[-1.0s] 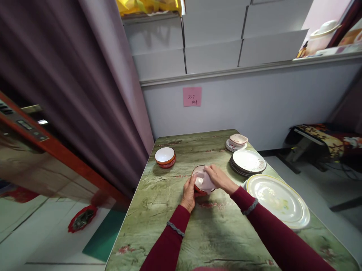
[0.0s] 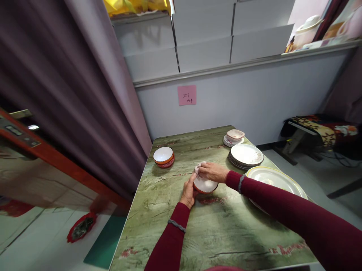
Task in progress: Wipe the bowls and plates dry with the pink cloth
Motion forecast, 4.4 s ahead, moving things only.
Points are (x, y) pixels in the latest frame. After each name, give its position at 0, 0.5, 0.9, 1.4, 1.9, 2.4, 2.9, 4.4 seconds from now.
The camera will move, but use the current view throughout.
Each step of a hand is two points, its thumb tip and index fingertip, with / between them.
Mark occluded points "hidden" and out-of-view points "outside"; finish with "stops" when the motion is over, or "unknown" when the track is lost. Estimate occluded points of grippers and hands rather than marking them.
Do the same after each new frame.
orange bowl with white inside: (206, 183) (203, 181) (205, 181) (204, 183) (203, 181) (205, 182) (206, 191) (201, 187)
pale pink cloth: (199, 170) (195, 175) (202, 181) (201, 178) (200, 182) (211, 168) (202, 164) (207, 187)
left hand: (195, 174)/(199, 177) (193, 174)/(199, 176) (196, 177)/(199, 178) (195, 175)/(200, 175) (196, 176)/(200, 177) (196, 178)/(199, 176) (198, 180)/(201, 176) (200, 192)/(202, 185)
right hand: (201, 176)/(202, 178) (197, 184)/(196, 185) (203, 182)/(201, 179) (203, 178)/(201, 176) (202, 188)/(201, 183) (213, 170)/(211, 169) (199, 178)/(192, 172) (211, 182)/(203, 175)

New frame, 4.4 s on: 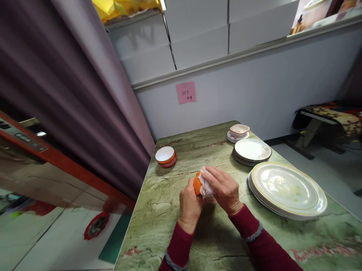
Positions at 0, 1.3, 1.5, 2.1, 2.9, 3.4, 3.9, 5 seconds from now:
orange bowl with white inside: (201, 185) (206, 180) (206, 178) (209, 179) (205, 177) (209, 176) (201, 172) (207, 182)
pale pink cloth: (206, 185) (215, 181) (220, 175) (225, 173) (220, 172) (219, 175) (213, 177) (202, 172)
left hand: (200, 190)/(202, 183) (206, 185)/(205, 182) (205, 183)/(203, 179) (213, 186)/(200, 174) (204, 182)/(202, 178) (206, 187)/(202, 169) (192, 175)/(198, 169) (193, 175)/(206, 172)
right hand: (210, 180)/(202, 173) (220, 177)/(212, 166) (220, 174)/(216, 163) (220, 173)/(218, 167) (215, 173)/(213, 175) (217, 172)/(217, 181) (209, 175)/(215, 188) (202, 184)/(201, 186)

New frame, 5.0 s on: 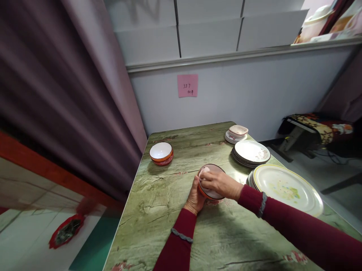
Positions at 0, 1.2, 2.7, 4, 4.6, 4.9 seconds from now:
orange bowl with white inside: (212, 184) (211, 182) (209, 178) (209, 177) (211, 187) (210, 180)
pale pink cloth: (205, 173) (209, 186) (217, 186) (216, 180) (208, 174) (209, 165)
left hand: (197, 176)/(209, 173) (197, 176)/(210, 175) (201, 182)/(199, 168) (197, 179)/(205, 172) (201, 180)/(209, 173) (200, 180)/(205, 172)
right hand: (206, 185)/(204, 188) (212, 189)/(212, 189) (214, 175)/(213, 180) (214, 173)/(212, 175) (215, 171)/(208, 167) (216, 166)/(211, 162)

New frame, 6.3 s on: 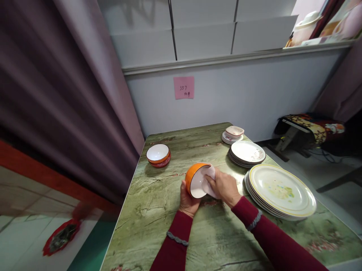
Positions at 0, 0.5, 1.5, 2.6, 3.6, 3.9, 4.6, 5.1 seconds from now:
orange bowl with white inside: (199, 180) (196, 177) (204, 183) (205, 183) (216, 200) (217, 197) (211, 180) (196, 166)
pale pink cloth: (210, 181) (216, 191) (201, 190) (206, 183) (201, 186) (210, 180) (221, 172) (205, 165)
left hand: (185, 179)/(194, 172) (181, 177)/(199, 170) (188, 177)/(206, 177) (188, 177)/(204, 174) (202, 183)/(214, 185) (204, 186)/(214, 181) (210, 189)/(202, 173) (193, 178)/(195, 173)
right hand: (207, 176)/(211, 174) (215, 169)/(211, 177) (200, 189)/(197, 189) (211, 183)/(207, 186) (200, 183)/(201, 183) (212, 178)/(211, 181) (219, 170)/(213, 165) (213, 160)/(202, 152)

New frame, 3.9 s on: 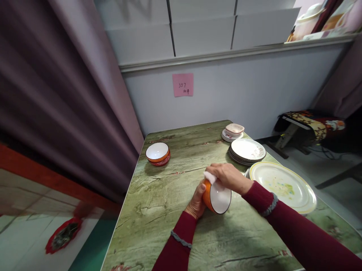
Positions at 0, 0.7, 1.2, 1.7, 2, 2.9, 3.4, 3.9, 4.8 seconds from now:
orange bowl with white inside: (217, 195) (211, 178) (196, 165) (213, 147) (211, 150) (203, 159) (206, 154) (191, 161) (202, 169)
pale pink cloth: (210, 178) (221, 170) (206, 163) (222, 152) (217, 152) (218, 149) (213, 155) (213, 158) (199, 174)
left hand: (204, 184)/(214, 179) (210, 187)/(202, 171) (193, 177)/(195, 172) (208, 149)/(201, 147) (214, 158)/(201, 154) (198, 165)/(190, 152) (213, 164)/(203, 155) (186, 164)/(183, 159) (200, 168)/(195, 168)
right hand: (212, 177)/(212, 179) (220, 168)/(213, 164) (213, 158)/(202, 151) (220, 143)/(216, 140) (219, 144)/(216, 143) (215, 150)/(210, 143) (211, 151)/(207, 155) (213, 148)/(210, 153) (197, 177)/(191, 170)

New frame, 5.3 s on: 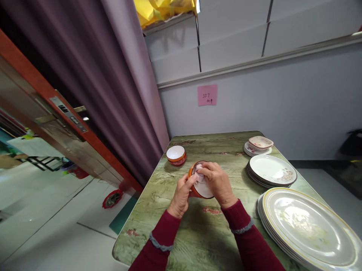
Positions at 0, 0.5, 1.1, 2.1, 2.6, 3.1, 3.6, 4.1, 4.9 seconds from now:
orange bowl with white inside: (202, 181) (206, 182) (205, 181) (204, 184) (202, 178) (204, 179) (206, 187) (208, 188) (202, 192)
pale pink cloth: (200, 173) (201, 174) (201, 172) (206, 168) (201, 180) (204, 181) (205, 179) (207, 178) (204, 185)
left hand: (197, 174)/(199, 174) (201, 174)/(204, 175) (199, 173)/(204, 174) (193, 172)/(200, 173) (195, 172)/(200, 176) (198, 174)/(201, 177) (195, 174)/(205, 177) (197, 176)/(205, 176) (199, 181)/(201, 184)
right hand: (203, 173)/(198, 173) (205, 174)/(199, 172) (205, 171)/(199, 170) (206, 168)/(213, 168) (205, 182)/(205, 175) (206, 180)/(204, 181) (203, 174)/(208, 175) (209, 160)/(207, 164) (203, 176)/(199, 177)

